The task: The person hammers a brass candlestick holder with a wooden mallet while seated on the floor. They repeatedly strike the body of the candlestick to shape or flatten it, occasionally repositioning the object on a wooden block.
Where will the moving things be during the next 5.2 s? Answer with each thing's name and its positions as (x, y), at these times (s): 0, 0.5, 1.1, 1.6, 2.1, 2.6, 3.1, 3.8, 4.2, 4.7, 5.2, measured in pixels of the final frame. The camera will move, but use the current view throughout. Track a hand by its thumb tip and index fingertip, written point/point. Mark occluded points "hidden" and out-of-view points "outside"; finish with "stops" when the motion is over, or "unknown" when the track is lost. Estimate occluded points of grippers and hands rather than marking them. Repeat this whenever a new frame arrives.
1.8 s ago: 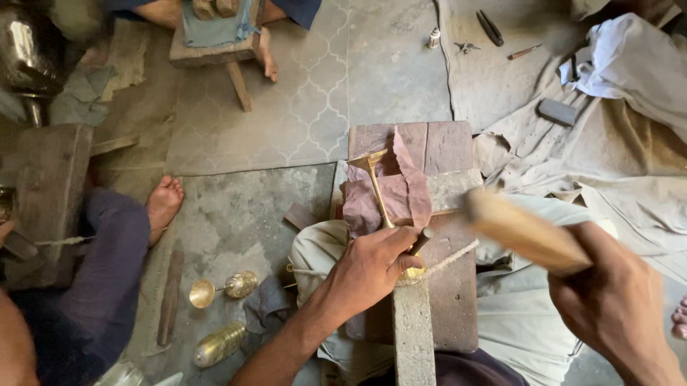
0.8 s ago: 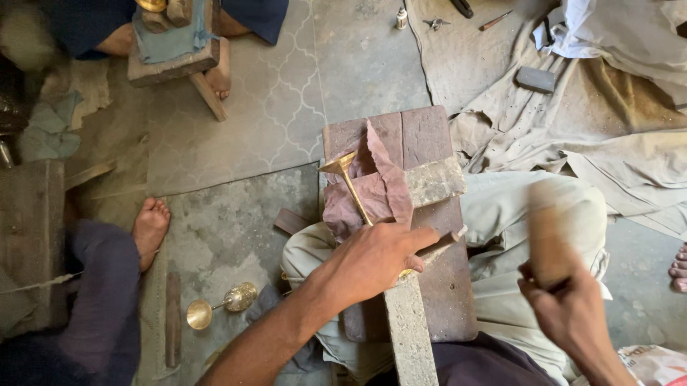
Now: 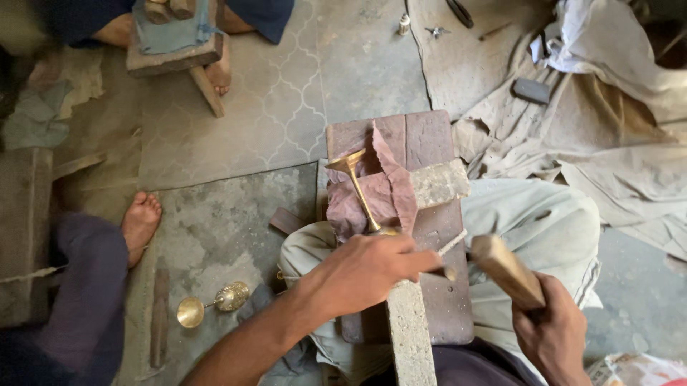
wooden mallet stick: (515, 279) (591, 229) (460, 219) (449, 229) (552, 214) (522, 198) (509, 196) (521, 154) (480, 210) (505, 156) (478, 207)
small metal punch: (438, 271) (414, 250) hidden hidden (369, 237) (421, 232) (414, 225) (410, 239) (410, 242) (409, 233) (406, 242)
left hand: (410, 270)/(441, 261) (408, 271)/(411, 243) (390, 265)/(379, 247) (383, 270)/(372, 263) (384, 248)/(372, 219) (429, 251)/(422, 224) (422, 246)/(411, 221) (418, 253)/(411, 220) (421, 249)/(414, 226) (419, 246)/(409, 223) (417, 255)/(410, 232)
right hand: (517, 295)/(530, 274) (535, 255)/(555, 237) (495, 219)/(486, 195) (479, 212)/(459, 196) (510, 241)/(548, 236) (524, 243)/(543, 212) (519, 225)/(522, 205) (523, 221)/(536, 175) (515, 212)/(500, 196) (498, 222)/(500, 206) (504, 209)/(496, 194)

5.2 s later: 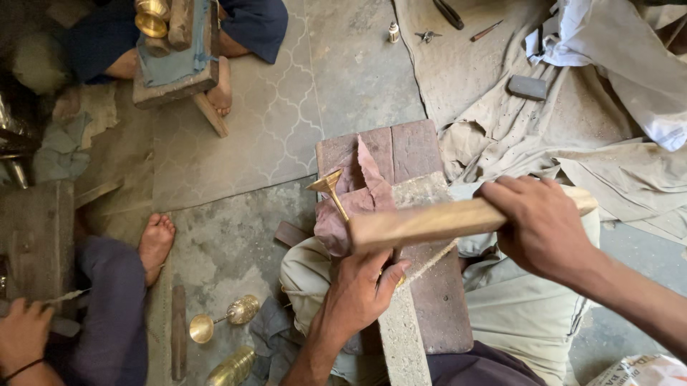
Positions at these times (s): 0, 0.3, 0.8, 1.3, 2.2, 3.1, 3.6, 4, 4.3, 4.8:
wooden mallet stick: (467, 218) (486, 177) (495, 159) (470, 212) (463, 224) (516, 148) (492, 166) (463, 242) (466, 238) (511, 219)
small metal punch: (396, 255) (397, 250) (396, 250) (390, 255) (393, 265) (395, 256) (395, 258) (394, 263) (395, 263) (380, 237)
left hand: (407, 267)/(400, 245) (407, 264)/(398, 238) (404, 265)/(395, 239) (405, 269)/(394, 251) (406, 273)/(400, 256) (406, 270)/(398, 245) (407, 272)/(399, 245) (405, 273)/(399, 249) (407, 273)/(396, 259) (395, 251)/(393, 234)
right hand: (493, 218)/(484, 204) (492, 229)/(485, 203) (476, 233)/(480, 216) (503, 236)/(512, 211) (502, 227)/(488, 206) (483, 230)/(493, 218) (484, 243)/(489, 231) (494, 256)/(492, 229) (514, 259)/(505, 228) (503, 265)/(529, 236)

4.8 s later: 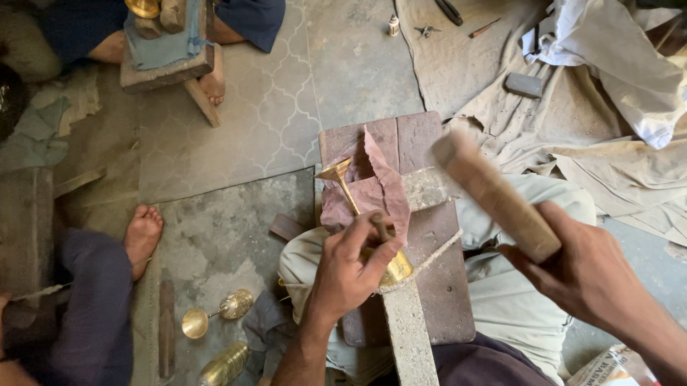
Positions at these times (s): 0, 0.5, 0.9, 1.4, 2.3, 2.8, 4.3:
wooden mallet stick: (510, 209) (488, 227) (483, 224) (479, 190) (467, 194) (456, 205) (468, 209)
small metal punch: (381, 228) (402, 243) (398, 249) (395, 240) (389, 249) (388, 248) (360, 232)
left hand: (397, 242)/(394, 225) (416, 255)/(403, 237) (416, 256)/(411, 232) (404, 257)/(395, 230) (404, 261)/(391, 243) (406, 261)/(384, 258) (375, 239)/(372, 235)
right hand: (502, 254)/(527, 225) (538, 245)/(505, 201) (524, 232)/(502, 204) (499, 230)/(493, 194) (505, 227)/(498, 202) (504, 212)/(491, 190) (521, 231)/(513, 198)

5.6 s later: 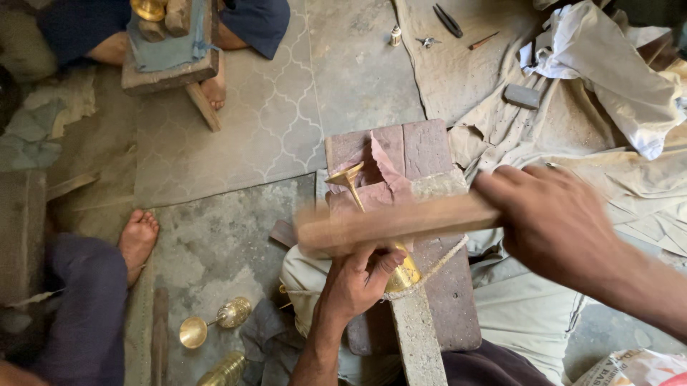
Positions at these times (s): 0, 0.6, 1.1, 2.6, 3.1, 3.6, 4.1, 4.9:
wooden mallet stick: (440, 217) (424, 207) (428, 219) (421, 185) (418, 230) (420, 227) (431, 224) (443, 211)
left hand: (404, 255)/(396, 242) (399, 255)/(391, 239) (402, 256)/(391, 246) (401, 265)/(396, 245) (402, 270)/(400, 246) (400, 270)/(397, 258) (394, 266)/(389, 259) (402, 267)/(393, 250)
right hand: (510, 207)/(492, 199) (481, 234)/(489, 207) (511, 243)/(523, 227) (482, 202)/(473, 190) (487, 209)/(479, 203) (503, 209)/(498, 215) (507, 209)/(495, 201) (498, 228)/(485, 193)

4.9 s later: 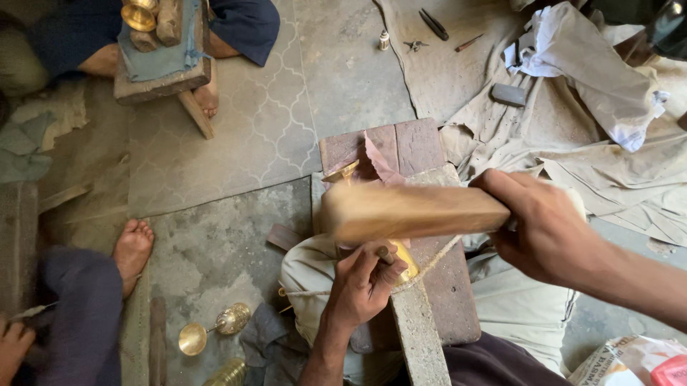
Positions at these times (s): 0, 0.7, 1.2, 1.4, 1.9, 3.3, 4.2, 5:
wooden mallet stick: (440, 211) (456, 164) (449, 223) (456, 186) (447, 190) (555, 234) (501, 208) (502, 194)
small metal punch: (385, 255) (384, 254) (386, 258) (386, 259) (386, 261) (336, 278) (412, 239) (396, 259)
left hand: (402, 269)/(392, 253) (403, 266)/(391, 249) (403, 273)/(394, 249) (405, 271)/(394, 253) (403, 272)/(395, 252) (350, 277)/(340, 264) (422, 250)/(407, 237) (415, 265)/(399, 254)
right hand: (496, 225)/(481, 191) (480, 227)/(464, 197) (499, 211)/(480, 200) (498, 208)/(477, 194) (487, 231)/(476, 217) (535, 274)/(554, 268) (531, 214)/(512, 191) (534, 216)/(529, 185)

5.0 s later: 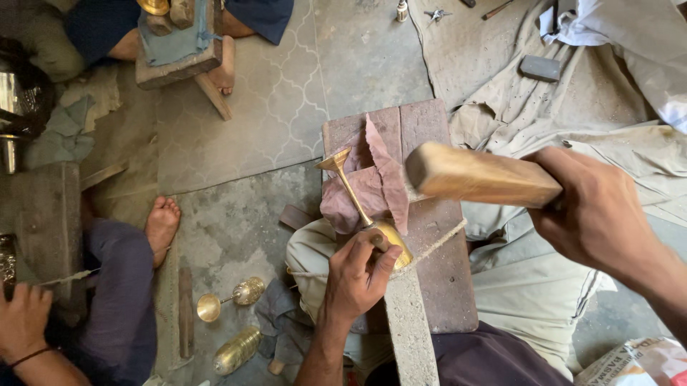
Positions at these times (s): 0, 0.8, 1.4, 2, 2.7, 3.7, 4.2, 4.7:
wooden mallet stick: (499, 180) (533, 108) (482, 189) (522, 162) (570, 119) (522, 205) (526, 216) (541, 233)
small metal punch: (380, 242) (379, 241) (382, 250) (402, 233) (406, 231) (353, 229) (403, 228) (429, 233)
left hand: (399, 249)/(383, 238) (396, 248)/(383, 234) (397, 254)/(386, 236) (411, 252)/(405, 229) (415, 250)/(409, 228) (367, 234)/(366, 224) (410, 253)/(396, 231) (422, 259)/(423, 229)
right hand: (532, 204)/(530, 171) (482, 187)/(482, 174) (505, 185)/(486, 167) (526, 200)/(536, 181) (511, 206)/(516, 196) (546, 233)/(558, 209) (522, 263)/(547, 232) (563, 287)/(571, 236)

